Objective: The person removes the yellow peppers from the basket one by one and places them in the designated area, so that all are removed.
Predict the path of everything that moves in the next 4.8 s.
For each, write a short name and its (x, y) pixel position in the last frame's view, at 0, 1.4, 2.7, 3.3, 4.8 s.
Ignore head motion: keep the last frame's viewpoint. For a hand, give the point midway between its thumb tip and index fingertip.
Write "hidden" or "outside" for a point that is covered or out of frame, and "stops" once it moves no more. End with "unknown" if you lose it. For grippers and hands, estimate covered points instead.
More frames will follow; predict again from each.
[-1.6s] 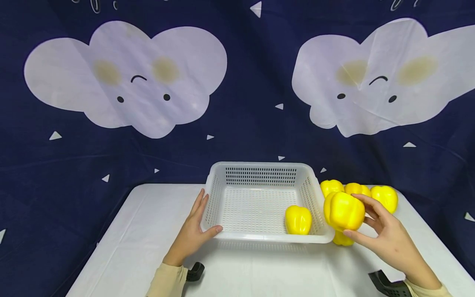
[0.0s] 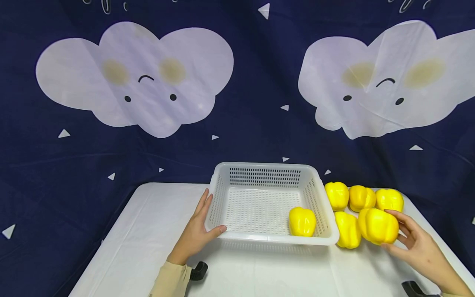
right hand: (384, 228) (379, 232) (375, 230) (379, 215) (326, 199)

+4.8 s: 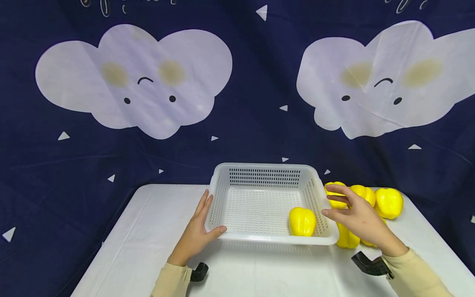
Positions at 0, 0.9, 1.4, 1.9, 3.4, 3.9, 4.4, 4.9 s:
yellow bell pepper: (302, 222) (302, 222) (300, 221) (297, 221) (292, 220) (292, 219) (292, 218) (291, 214)
right hand: (325, 199) (296, 216) (294, 220) (296, 221) (291, 222) (292, 218) (292, 218) (292, 213)

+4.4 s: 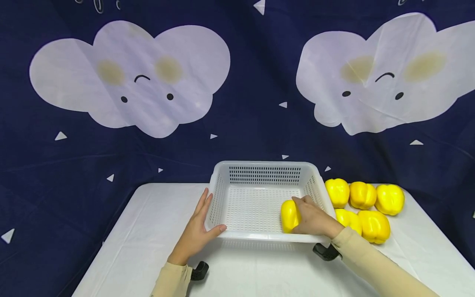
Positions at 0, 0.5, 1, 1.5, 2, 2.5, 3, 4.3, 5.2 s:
yellow bell pepper: (292, 216) (292, 212) (295, 207) (302, 204) (310, 201) (321, 202) (328, 205) (363, 214) (388, 217)
right hand: (293, 216) (293, 211) (296, 207) (303, 204) (312, 202) (322, 203) (330, 205) (367, 217) (391, 219)

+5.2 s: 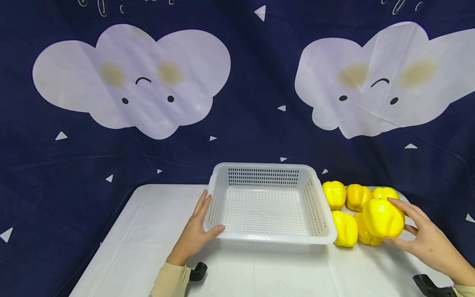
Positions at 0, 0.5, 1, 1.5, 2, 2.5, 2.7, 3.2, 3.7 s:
yellow bell pepper: (383, 218) (393, 219) (401, 219) (404, 225) (402, 229) stops
right hand: (386, 221) (400, 221) (408, 222) (412, 225) (407, 230) (405, 234) (404, 234) (405, 235) (409, 229)

